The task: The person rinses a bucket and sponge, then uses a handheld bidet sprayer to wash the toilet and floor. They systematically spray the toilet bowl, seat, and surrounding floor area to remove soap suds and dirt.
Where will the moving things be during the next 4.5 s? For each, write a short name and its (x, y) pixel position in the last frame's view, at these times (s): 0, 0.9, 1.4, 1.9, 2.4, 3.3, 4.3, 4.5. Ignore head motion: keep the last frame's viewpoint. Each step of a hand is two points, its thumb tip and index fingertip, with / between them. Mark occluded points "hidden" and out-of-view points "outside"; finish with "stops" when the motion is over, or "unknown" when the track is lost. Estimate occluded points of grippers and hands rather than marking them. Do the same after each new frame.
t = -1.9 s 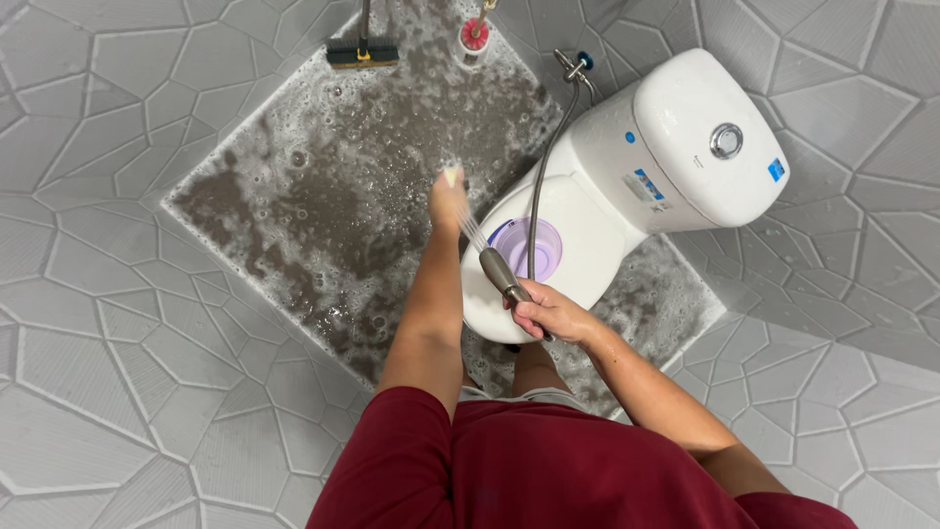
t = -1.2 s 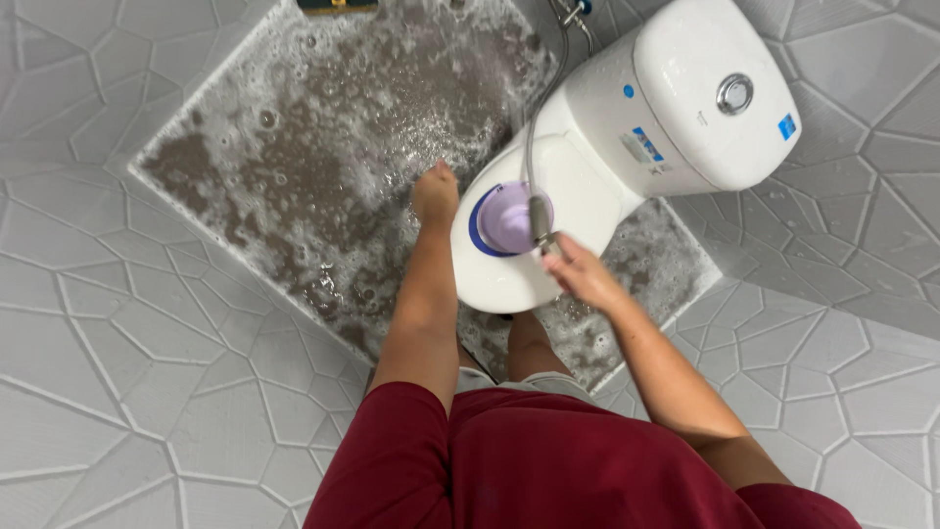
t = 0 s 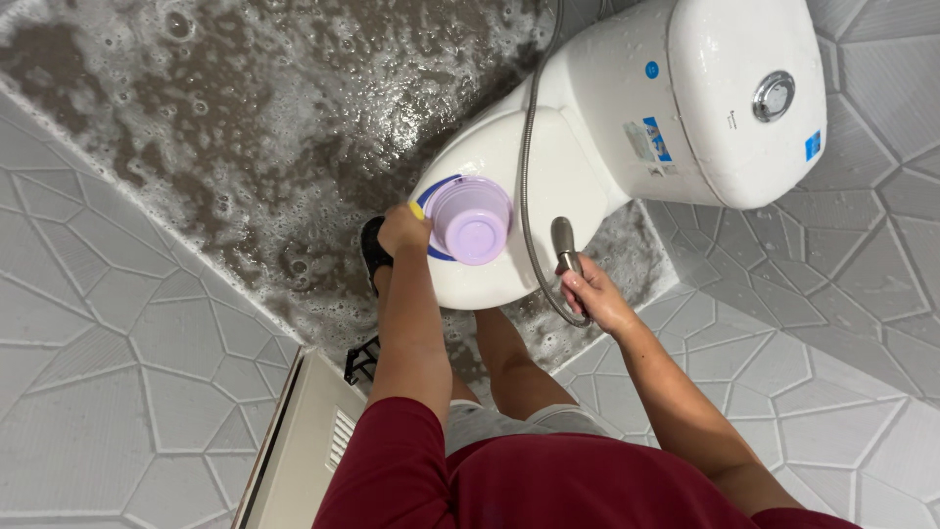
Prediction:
metal handheld bidet sprayer: (567, 257) (586, 258) (605, 260) (595, 270) (639, 284) (838, 235) outside outside
small lilac bucket with blue handle: (470, 220) (483, 245) (501, 225) (480, 242) (493, 239) (524, 98) outside outside
yellow sponge with dark scouring pad: (417, 210) (498, 294) (499, 292) (502, 261) outside stops
left hand: (429, 221)/(408, 211) (491, 293)/(503, 263) (502, 297)/(490, 262) (523, 277)/(501, 235) (459, 246)/(445, 245) (489, 128)/(490, 129) outside outside
right hand: (563, 271)/(559, 276) (577, 272)/(575, 276) (595, 274)/(591, 276) (585, 288)/(588, 291) (619, 303)/(620, 304) (807, 236)/(786, 241) outside outside

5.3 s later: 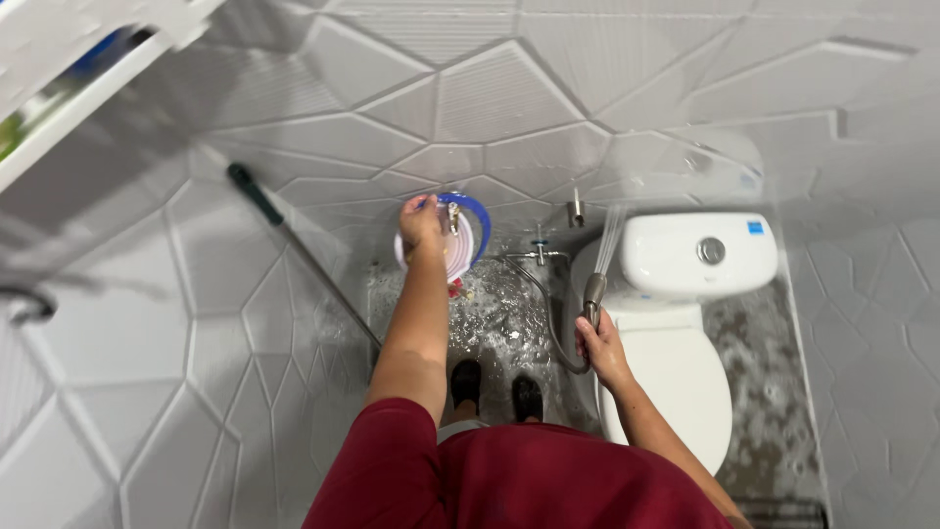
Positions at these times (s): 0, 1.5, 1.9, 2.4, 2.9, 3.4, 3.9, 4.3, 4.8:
metal handheld bidet sprayer: (592, 303) (739, 407) (722, 406) (734, 406) (651, 390) (594, 398) (588, 414) (595, 425) (607, 439)
small lilac bucket with blue handle: (448, 244) (432, 259) stops
left hand: (432, 191)/(425, 190) (666, 330)/(672, 329) (643, 352)/(651, 351) (703, 401)/(722, 419) (653, 406)/(659, 395) (585, 408)/(578, 401) (579, 424)/(563, 415) (588, 435)/(573, 427) (598, 450)/(587, 437)
right hand: (579, 319)/(582, 324) (728, 425)/(718, 419) (717, 422)/(705, 423) (716, 418)/(709, 407) (628, 404)/(625, 394) (614, 367)/(600, 360) (626, 349)/(607, 353) (622, 355)/(612, 361) (629, 432)/(619, 433)

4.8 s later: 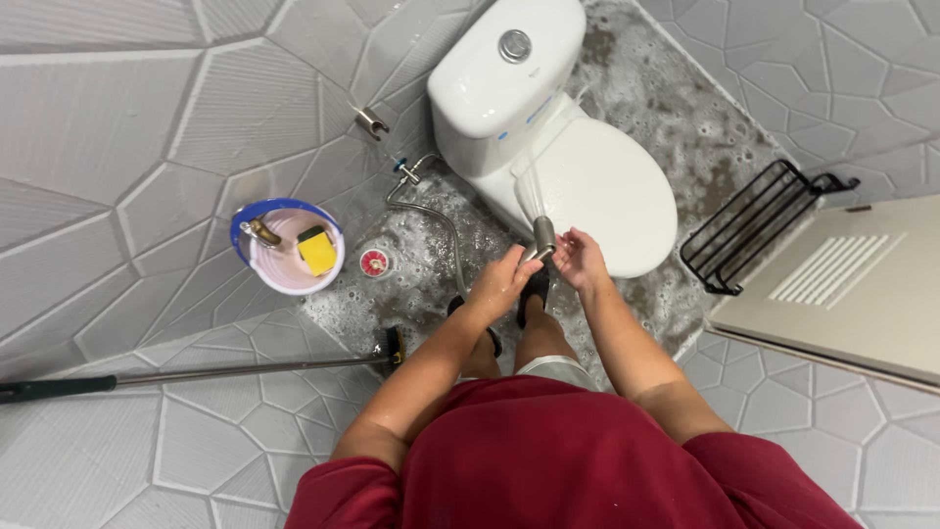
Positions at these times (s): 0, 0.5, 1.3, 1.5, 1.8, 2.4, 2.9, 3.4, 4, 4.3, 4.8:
metal handheld bidet sprayer: (540, 247) (616, 334) (597, 402) (586, 400) (559, 387) (580, 401) (556, 409) (544, 420) (763, 258) (778, 218) (741, 183)
left hand: (538, 262)/(528, 260) (608, 346)/(593, 343) (602, 418)/(581, 408) (591, 420)/(574, 406) (570, 411)/(550, 387) (584, 430)/(572, 406) (558, 431)/(544, 411) (501, 309)/(523, 299) (677, 209)/(698, 198) (686, 203)/(700, 205) (696, 205)/(701, 200)
right hand: (573, 226)/(568, 234) (616, 296)/(603, 296) (630, 399)/(625, 403) (612, 394)/(609, 396) (600, 394)/(598, 395) (591, 422)/(567, 406) (564, 429)/(547, 417) (560, 446)/(562, 442) (749, 316)/(738, 259) (752, 271)/(761, 222) (724, 237)/(734, 183)

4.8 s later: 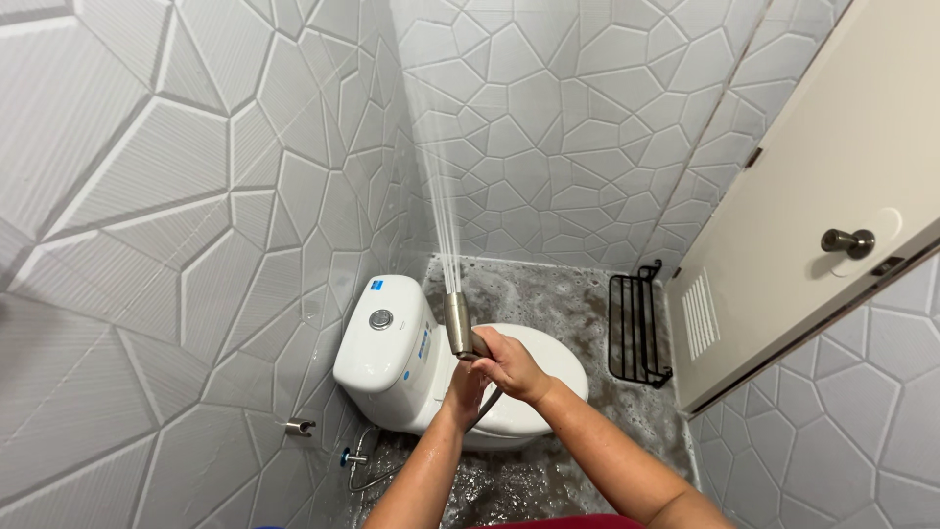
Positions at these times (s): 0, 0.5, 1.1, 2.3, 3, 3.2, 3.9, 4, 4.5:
metal handheld bidet sprayer: (463, 335) (560, 312) (649, 322) (599, 423) (638, 344) (639, 337) (594, 371) (580, 386) (582, 375)
left hand: (487, 350)/(497, 343) (524, 349)/(538, 348) (563, 372)/(577, 370) (557, 426)/(568, 423) (577, 378)/(590, 373) (573, 374)/(586, 369) (541, 394)/(552, 391) (533, 400)/(543, 398) (544, 384)/(552, 382)
right hand: (473, 365)/(467, 335) (555, 344)/(558, 324) (636, 355)/(629, 342) (596, 450)/(598, 435) (628, 378)/(624, 352) (626, 374)/(622, 347) (590, 392)/(582, 388) (577, 405)/(569, 406) (581, 393)/(578, 389)

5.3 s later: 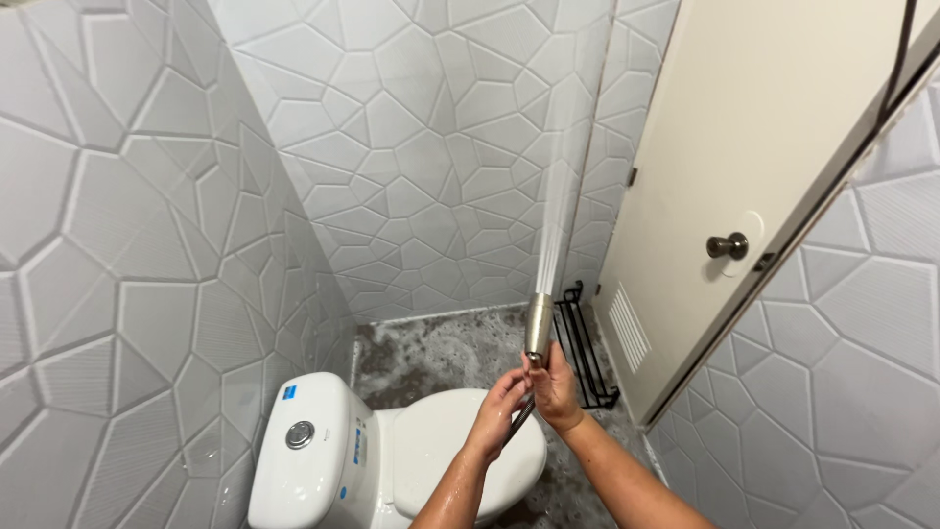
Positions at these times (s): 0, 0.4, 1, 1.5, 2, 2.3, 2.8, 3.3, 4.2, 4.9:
metal handheld bidet sprayer: (539, 335) (521, 342) (327, 415) (282, 421) (354, 421) (393, 439) (376, 425) (340, 382) (468, 343) (536, 396)
left hand: (522, 383)/(532, 373) (486, 402)/(498, 391) (365, 449)/(378, 436) (337, 472)/(348, 456) (381, 465)/(390, 450) (399, 476)/(406, 463) (395, 468)/(404, 453) (393, 437)/(395, 409) (486, 403)/(493, 390) (538, 468)/(541, 464)
right hand: (537, 373)/(529, 354) (514, 381)/(508, 358) (331, 452)/(332, 421) (288, 461)/(292, 428) (365, 451)/(364, 446) (402, 457)/(404, 464) (385, 453)/(386, 436) (355, 418)/(352, 390) (467, 383)/(468, 360) (535, 420)/(529, 423)

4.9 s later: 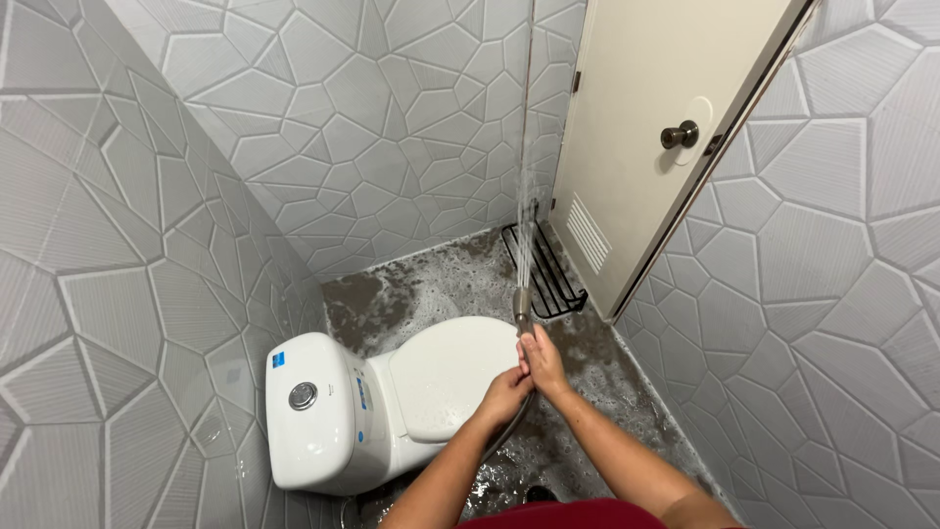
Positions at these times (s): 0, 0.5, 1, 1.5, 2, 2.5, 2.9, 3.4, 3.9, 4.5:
metal handheld bidet sprayer: (523, 314) (538, 281) (494, 288) (370, 318) (360, 316) (541, 270) (568, 311) (518, 299) (355, 335) (484, 319)
left hand: (533, 379)/(535, 376) (534, 343)/(535, 332) (501, 345)/(498, 334) (411, 364)/(406, 357) (400, 363)/(395, 356) (543, 333)/(539, 322) (570, 374)/(569, 371) (533, 361)/(532, 353) (415, 380)/(415, 374) (439, 382)/(441, 372)
right hand: (526, 335)/(520, 340) (539, 314)/(526, 301) (503, 324)/(485, 305) (391, 350)/(376, 338) (381, 349)/(365, 333) (548, 301)/(530, 290) (570, 329)/(561, 335) (525, 320)/(518, 321) (380, 359)/(372, 352) (486, 342)/(488, 339)

